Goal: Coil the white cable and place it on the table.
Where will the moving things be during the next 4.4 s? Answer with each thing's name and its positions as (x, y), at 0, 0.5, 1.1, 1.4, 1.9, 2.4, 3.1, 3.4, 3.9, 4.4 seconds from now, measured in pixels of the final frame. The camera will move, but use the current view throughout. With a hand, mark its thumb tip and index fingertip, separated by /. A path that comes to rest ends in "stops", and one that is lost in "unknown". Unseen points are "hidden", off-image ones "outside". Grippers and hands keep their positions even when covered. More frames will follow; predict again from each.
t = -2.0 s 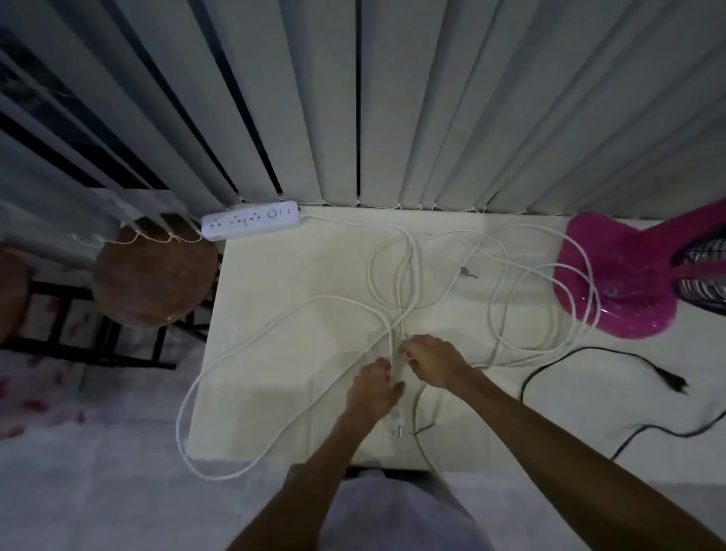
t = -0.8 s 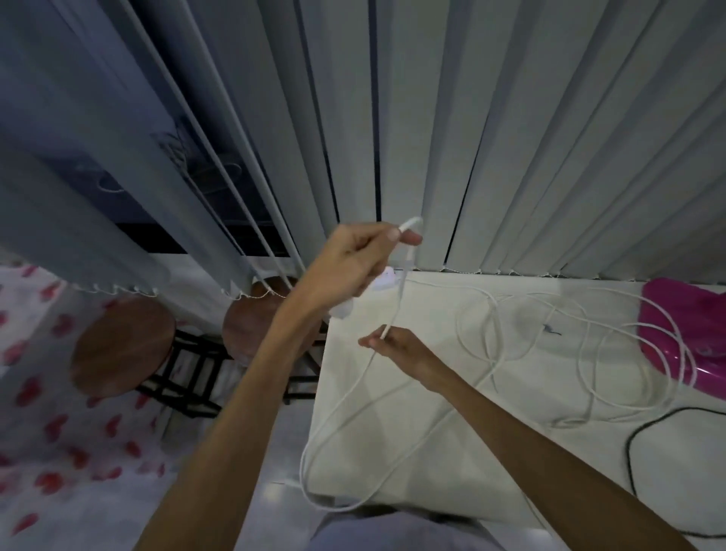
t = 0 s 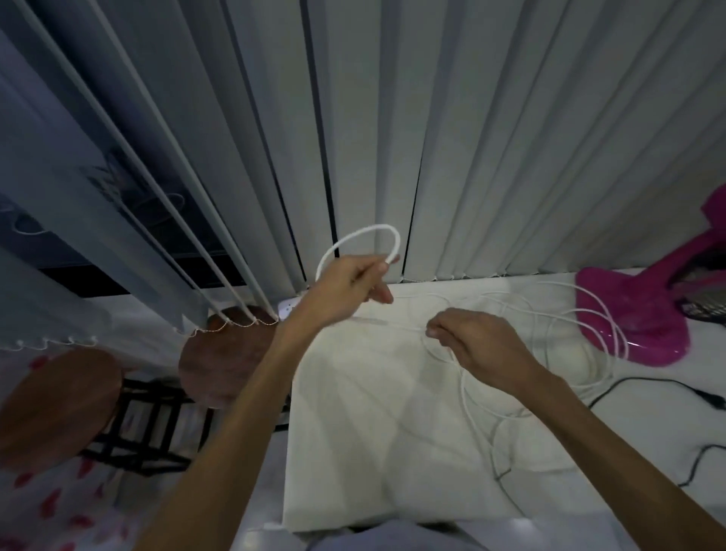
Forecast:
white power strip cable: (374, 295) (429, 311) (419, 314) (409, 305) (362, 290) (394, 251) (399, 249) (408, 243) (356, 261) (386, 294)
left hand: (381, 264)/(396, 259) (398, 264)/(410, 280) (390, 284)/(402, 304) (358, 267)/(367, 284) (288, 223)/(306, 240) (318, 278)/(330, 289) (329, 276)/(329, 291) (341, 297)/(357, 298) (264, 233)/(269, 231) (378, 278)/(389, 291)
right hand: (433, 326)/(433, 334) (444, 269)/(430, 273) (439, 264)/(440, 271) (420, 277)/(424, 281) (406, 430)/(406, 423) (495, 296)/(484, 286) (489, 269)/(478, 270) (501, 262)/(491, 261) (450, 359)/(449, 355) (416, 309)/(413, 314)

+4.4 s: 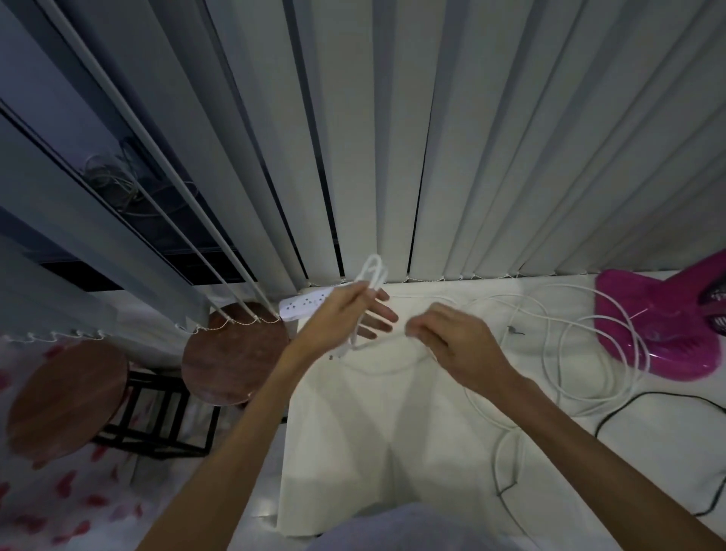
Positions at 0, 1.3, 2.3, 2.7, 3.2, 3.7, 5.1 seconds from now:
white power strip cable: (380, 307) (332, 314) (373, 320) (382, 311) (384, 314) (381, 317) (391, 311)
left hand: (372, 288)/(384, 303) (258, 296)/(260, 312) (359, 297)/(359, 318) (353, 285)/(355, 298) (358, 306)/(363, 326) (364, 264)/(368, 261) (363, 284)/(348, 301)
right hand: (411, 326)/(408, 330) (421, 337)/(423, 337) (367, 308)/(381, 295) (394, 301)/(398, 295) (407, 291)/(397, 299) (388, 280)/(385, 297) (406, 286)/(404, 295)

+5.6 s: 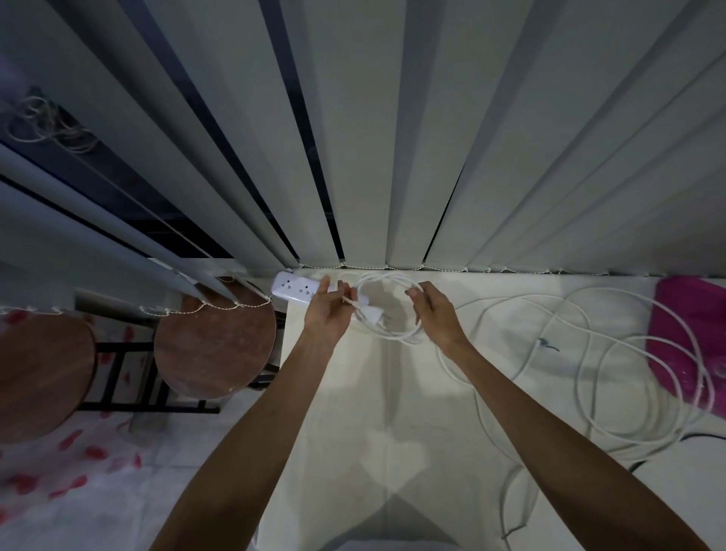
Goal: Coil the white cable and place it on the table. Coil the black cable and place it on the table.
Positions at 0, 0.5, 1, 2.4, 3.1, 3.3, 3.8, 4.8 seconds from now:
white power strip cable: (388, 307) (396, 307) (406, 312) (415, 297) (422, 293) stops
left hand: (348, 295)/(338, 280) (376, 304)/(360, 292) (390, 303)/(374, 288) (390, 326)/(376, 290) (387, 320)/(381, 279) (383, 334)/(379, 293) (416, 405)/(401, 352) outside/(722, 507)
right hand: (414, 289)/(414, 301) (426, 284)/(417, 297) (438, 289)/(426, 300) (433, 316)/(444, 299) (435, 327)/(451, 293) (440, 335)/(457, 298) (477, 421)/(497, 388) outside

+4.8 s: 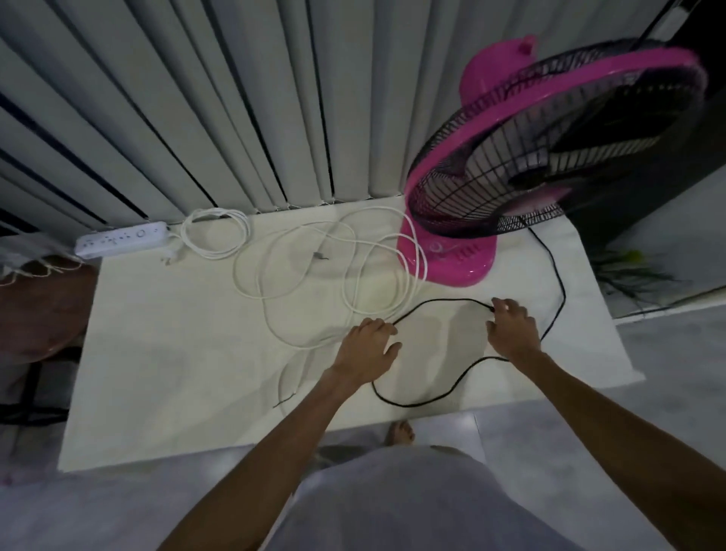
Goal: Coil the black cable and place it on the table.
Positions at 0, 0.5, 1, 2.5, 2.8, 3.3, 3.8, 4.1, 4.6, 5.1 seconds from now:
black fan power cable: (476, 347) (473, 343) (455, 343) (435, 305) (433, 353) (469, 303) (443, 315) (439, 343) (448, 322) (454, 327)
left hand: (398, 342)/(393, 328) (425, 336)/(419, 335) (443, 301)/(434, 303) (316, 257)/(326, 261) (366, 273)/(386, 274) (488, 292)/(496, 317) (405, 299)/(421, 291) (389, 285)/(402, 286) (471, 293)/(486, 310) (486, 305)/(489, 320)
right hand: (491, 324)/(498, 304) (492, 335)/(496, 326) (431, 343)/(444, 331) (457, 330)/(455, 335) (445, 364)/(447, 362) (543, 270)/(532, 279) (534, 328)/(541, 328) (525, 348)/(523, 353) (516, 287)/(533, 294) (571, 290)/(581, 292)

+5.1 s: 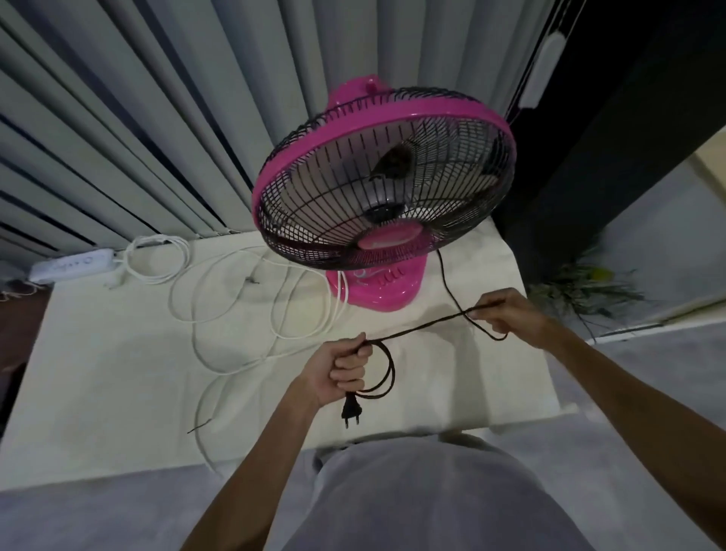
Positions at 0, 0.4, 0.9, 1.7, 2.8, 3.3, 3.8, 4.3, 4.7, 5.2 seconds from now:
black fan power cable: (386, 352) (397, 325) (483, 298) (513, 236) (499, 242) (499, 231) (507, 233) (501, 243) (503, 244) (498, 234)
left hand: (367, 339)/(363, 355) (347, 333)/(347, 331) (472, 281)/(491, 300) (485, 228)/(496, 232) (490, 209)/(493, 205) (496, 227)/(492, 219) (511, 228)/(483, 230) (472, 235)/(472, 237) (496, 236)/(486, 229) (488, 225)/(468, 228)
right hand: (469, 321)/(479, 323) (499, 312)/(500, 312) (492, 270)/(493, 273) (519, 245)/(515, 241) (504, 226)/(492, 234) (510, 217)/(500, 220) (513, 220)/(504, 225) (520, 234)/(508, 236) (509, 239)/(503, 241) (511, 226)/(501, 226)

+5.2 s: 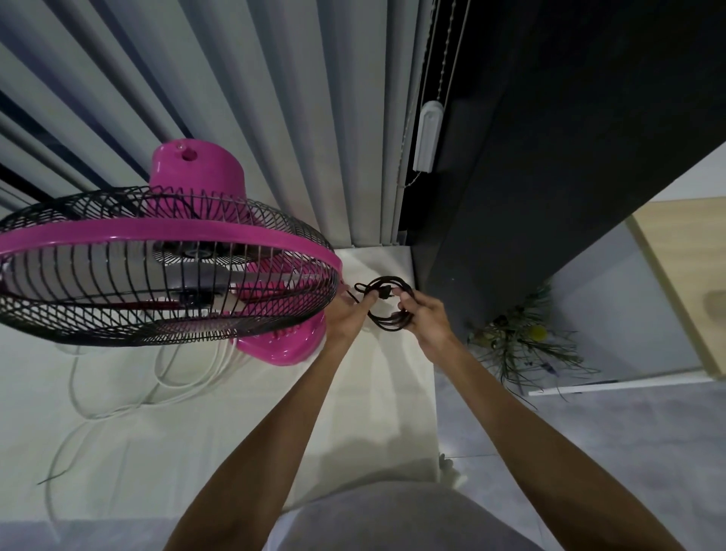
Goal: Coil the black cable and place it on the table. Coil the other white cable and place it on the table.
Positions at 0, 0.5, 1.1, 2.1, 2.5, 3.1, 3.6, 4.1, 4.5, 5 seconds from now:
black fan power cable: (388, 302) (383, 311) (392, 314) (389, 331) (378, 328) (362, 316) (366, 312) (376, 305) stops
left hand: (376, 292)/(360, 291) (372, 301)/(352, 298) (387, 315)/(370, 334) (366, 326)/(367, 332) (360, 328)/(363, 339) (373, 331)/(380, 321) (363, 328)/(369, 326) (384, 341)/(358, 315) (382, 358)/(354, 322) (304, 419)/(287, 379)
right hand: (401, 297)/(393, 293) (399, 305)/(389, 302) (407, 318)/(400, 310) (405, 338)/(402, 332) (385, 341)/(404, 316) (383, 315)/(381, 314) (380, 308)/(381, 304) (394, 322)/(393, 298) (397, 333)/(401, 309) (346, 396)/(356, 372)

